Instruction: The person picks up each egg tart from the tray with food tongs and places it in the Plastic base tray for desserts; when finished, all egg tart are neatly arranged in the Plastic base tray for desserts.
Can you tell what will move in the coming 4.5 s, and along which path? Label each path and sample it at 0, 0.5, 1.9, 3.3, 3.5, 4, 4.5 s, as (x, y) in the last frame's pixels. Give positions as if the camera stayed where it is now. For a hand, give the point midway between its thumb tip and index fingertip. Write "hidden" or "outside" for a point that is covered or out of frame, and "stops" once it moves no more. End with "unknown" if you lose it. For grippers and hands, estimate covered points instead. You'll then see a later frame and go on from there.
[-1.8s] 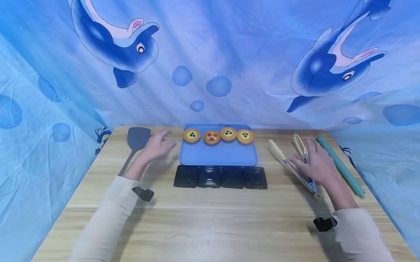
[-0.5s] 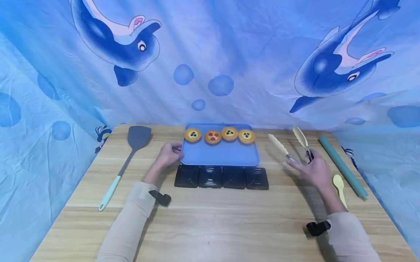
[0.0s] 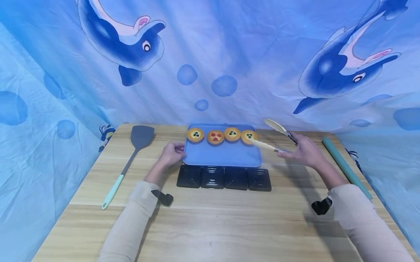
cream-tipped food tongs: (287, 146) (272, 141) (281, 139) (289, 177) (289, 177) (291, 175) (288, 158)
egg tart with blueberries: (249, 137) (249, 137) (255, 136) (261, 176) stops
right hand: (282, 143) (267, 139) (276, 139) (285, 179) (285, 180) (289, 175) (285, 158)

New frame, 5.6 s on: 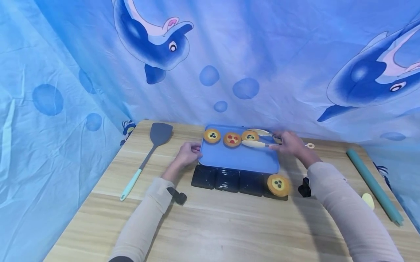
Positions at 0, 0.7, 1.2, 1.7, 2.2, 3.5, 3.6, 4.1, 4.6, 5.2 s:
cream-tipped food tongs: (272, 141) (276, 138) (284, 149) (289, 166) (281, 178) (282, 171) (282, 166) (262, 142) (252, 142) (253, 143)
egg tart with blueberries: (250, 138) (253, 135) (257, 147) (259, 163) (253, 178) stops
right hand: (269, 140) (271, 138) (278, 150) (285, 167) (277, 180) (279, 172) (277, 165) (259, 143) (249, 142) (249, 143)

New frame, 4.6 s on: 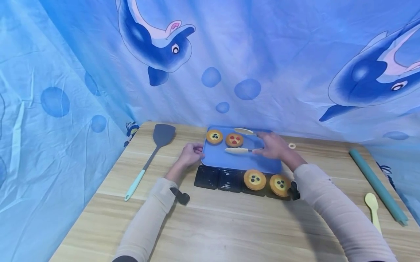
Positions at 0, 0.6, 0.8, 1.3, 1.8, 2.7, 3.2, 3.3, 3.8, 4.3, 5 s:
cream-tipped food tongs: (255, 143) (256, 143) (256, 142) (259, 146) (259, 163) (256, 176) (255, 174) (255, 174) (257, 165) (244, 142) (234, 141)
egg tart with red fruit: (234, 140) (235, 140) (235, 139) (235, 144) (231, 163) (230, 178) stops
right hand: (251, 142) (252, 143) (252, 141) (255, 147) (256, 164) (253, 179) (252, 176) (252, 176) (253, 165) (239, 143) (229, 141)

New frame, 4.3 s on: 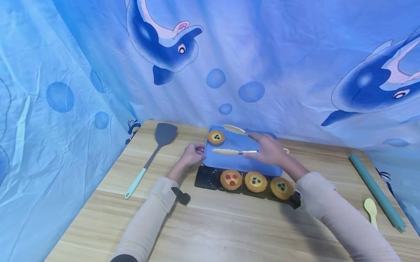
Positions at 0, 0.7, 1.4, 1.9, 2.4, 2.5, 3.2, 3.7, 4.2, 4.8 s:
cream-tipped food tongs: (246, 143) (236, 142) (238, 141) (241, 148) (236, 165) (235, 166) (230, 174) (231, 173) (270, 172) (318, 176)
egg tart with blueberries: (217, 138) (217, 138) (219, 136) (217, 145) (209, 164) (209, 165) (207, 175) stops
right hand: (242, 144) (231, 142) (234, 140) (236, 149) (231, 166) (231, 168) (226, 176) (227, 176) (266, 173) (314, 183)

